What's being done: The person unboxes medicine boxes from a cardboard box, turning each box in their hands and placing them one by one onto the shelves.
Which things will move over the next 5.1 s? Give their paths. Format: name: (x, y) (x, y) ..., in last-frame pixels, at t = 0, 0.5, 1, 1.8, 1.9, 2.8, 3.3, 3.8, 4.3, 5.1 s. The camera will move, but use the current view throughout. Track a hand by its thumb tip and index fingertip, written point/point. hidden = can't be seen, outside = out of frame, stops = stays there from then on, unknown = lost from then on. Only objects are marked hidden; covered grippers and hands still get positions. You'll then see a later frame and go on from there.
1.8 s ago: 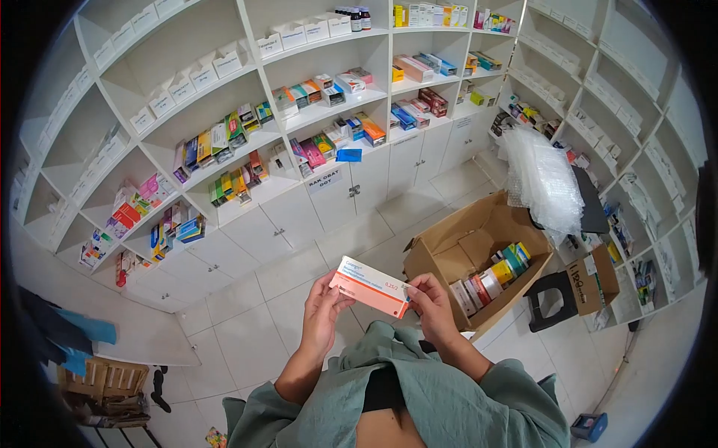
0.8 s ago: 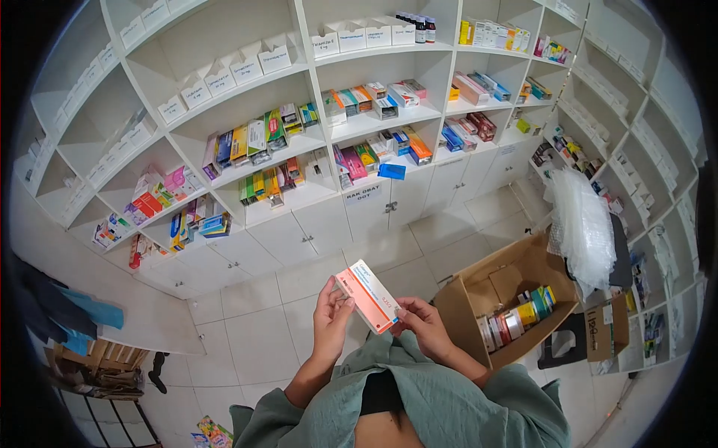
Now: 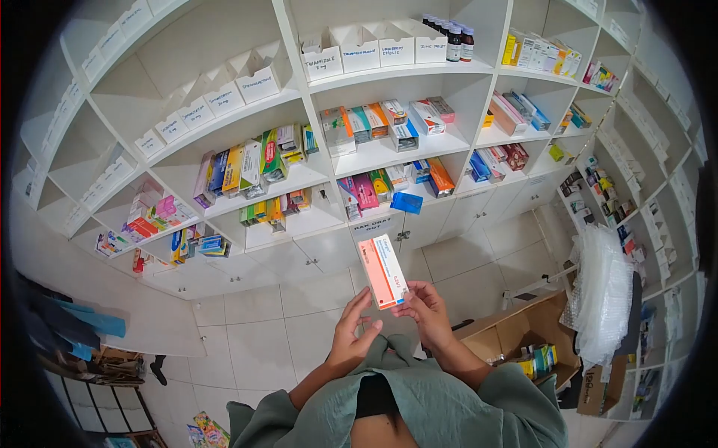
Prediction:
white and salmon medicine box: (384, 271) (385, 202) (380, 176) (424, 122) (427, 118) (424, 122) (423, 123) (423, 122) (417, 121) hidden
left hand: (379, 324)/(369, 292) (375, 260)/(373, 227) (362, 231)/(365, 201) (419, 165)/(415, 141) (426, 159)/(420, 137) (435, 154)/(422, 135) (442, 156)/(432, 137) (440, 158)/(429, 139) (436, 165)/(429, 148) (437, 165)/(429, 147)
right hand: (409, 296)/(406, 285) (404, 229)/(403, 223) (397, 202)/(397, 198) (438, 143)/(437, 142) (441, 137)/(440, 137) (435, 134)/(432, 134) (430, 137)/(430, 137) (433, 138)/(427, 127) (427, 130)/(420, 122) (418, 122)/(415, 119)

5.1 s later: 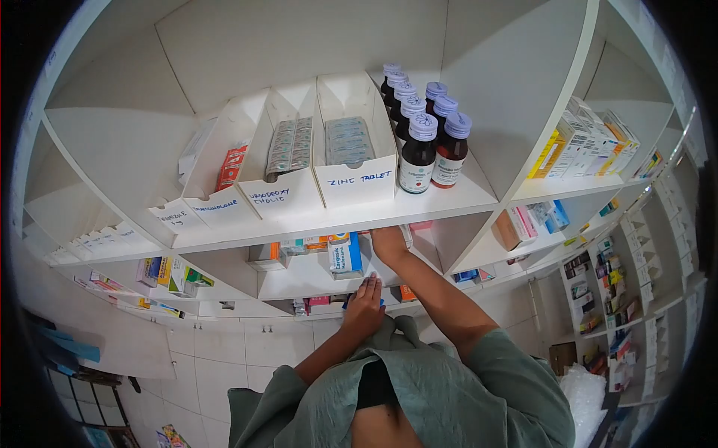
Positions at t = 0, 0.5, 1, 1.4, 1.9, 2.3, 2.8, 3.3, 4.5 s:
left hand: (384, 307)/(378, 281) (382, 309)/(378, 281) (349, 329)/(346, 299) (312, 349)/(310, 317) unknown
right hand: (375, 234)/(374, 225) (377, 240)/(372, 223) (381, 298)/(382, 278) (361, 343)/(368, 324) (310, 390)/(317, 376) (288, 418)/(296, 407) (288, 440)/(292, 430) outside unknown

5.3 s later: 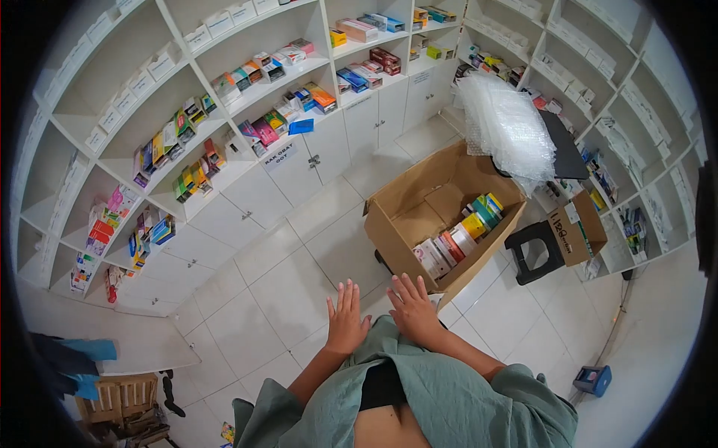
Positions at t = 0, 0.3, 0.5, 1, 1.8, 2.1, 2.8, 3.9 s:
right hand: (393, 313)/(391, 290) (432, 290)/(428, 269) (454, 274)/(449, 254) (477, 255)/(469, 240) (468, 241)/(463, 234) (456, 230)/(453, 225) (450, 234)/(448, 232) (450, 232)/(449, 226)

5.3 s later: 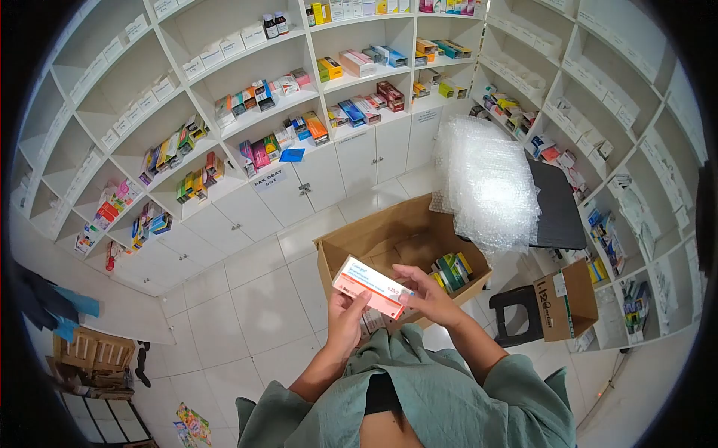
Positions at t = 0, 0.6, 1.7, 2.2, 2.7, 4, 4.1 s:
white and salmon medicine box: (372, 288) (380, 299) (384, 297) (384, 297) (383, 298) (386, 303) (387, 304)
left hand: (366, 292)/(359, 278) (340, 302)/(331, 267) (354, 298)/(348, 268) (361, 298)/(347, 269) (367, 299)/(347, 270) (366, 306)/(355, 291) (364, 307)/(360, 295)
right hand: (399, 297)/(395, 267) (415, 298)/(420, 268) (420, 298)/(426, 281) (419, 299)/(425, 281) (417, 305)/(423, 283) (394, 330)/(406, 300) (393, 331)/(402, 307)

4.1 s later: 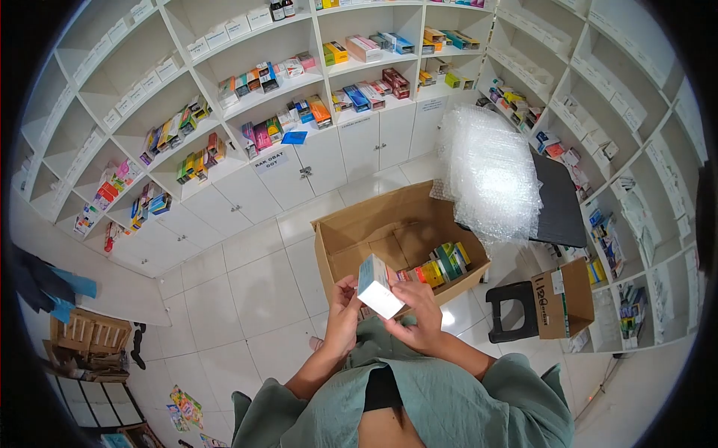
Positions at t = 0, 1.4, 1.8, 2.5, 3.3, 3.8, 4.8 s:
white and salmon medicine box: (381, 287) (369, 272) (359, 279) (346, 281) (320, 284) (287, 292) (225, 297)
left hand: (358, 289)/(355, 277) (340, 288)/(349, 273) (328, 294)/(338, 276) (314, 294)/(325, 275) (289, 297)/(301, 273) (257, 302)/(272, 278) (208, 302)/(211, 277)
right hand: (386, 315)/(396, 290) (365, 317)/(354, 303) (362, 314)/(354, 300) (363, 308)/(359, 295) (344, 284)/(354, 246) (316, 292)/(320, 260) (246, 301)/(251, 271)

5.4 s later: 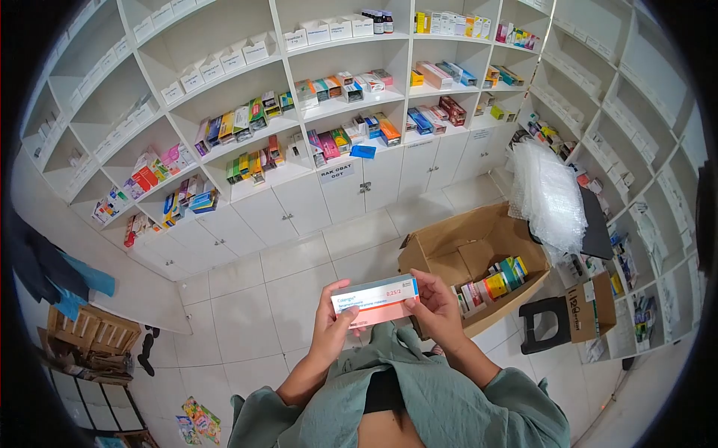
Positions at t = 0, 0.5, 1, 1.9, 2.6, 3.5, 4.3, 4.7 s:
white and salmon medicine box: (376, 301) (355, 302) (319, 305) (294, 290) (301, 200) (321, 133) (319, 102) (336, 87)
left hand: (355, 307)/(347, 281) (339, 310)/(327, 280) (306, 309)/(287, 284) (278, 294)/(262, 274) (290, 203)/(273, 194) (313, 132)/(303, 129) (312, 102)/(307, 98) (332, 94)/(324, 88)
right hand: (407, 302)/(411, 272) (386, 305)/(391, 275) (353, 310)/(356, 282) (325, 300)/(331, 292) (322, 208)/(324, 204) (335, 139)/(334, 137) (329, 105)/(329, 106) (347, 88)/(346, 91)

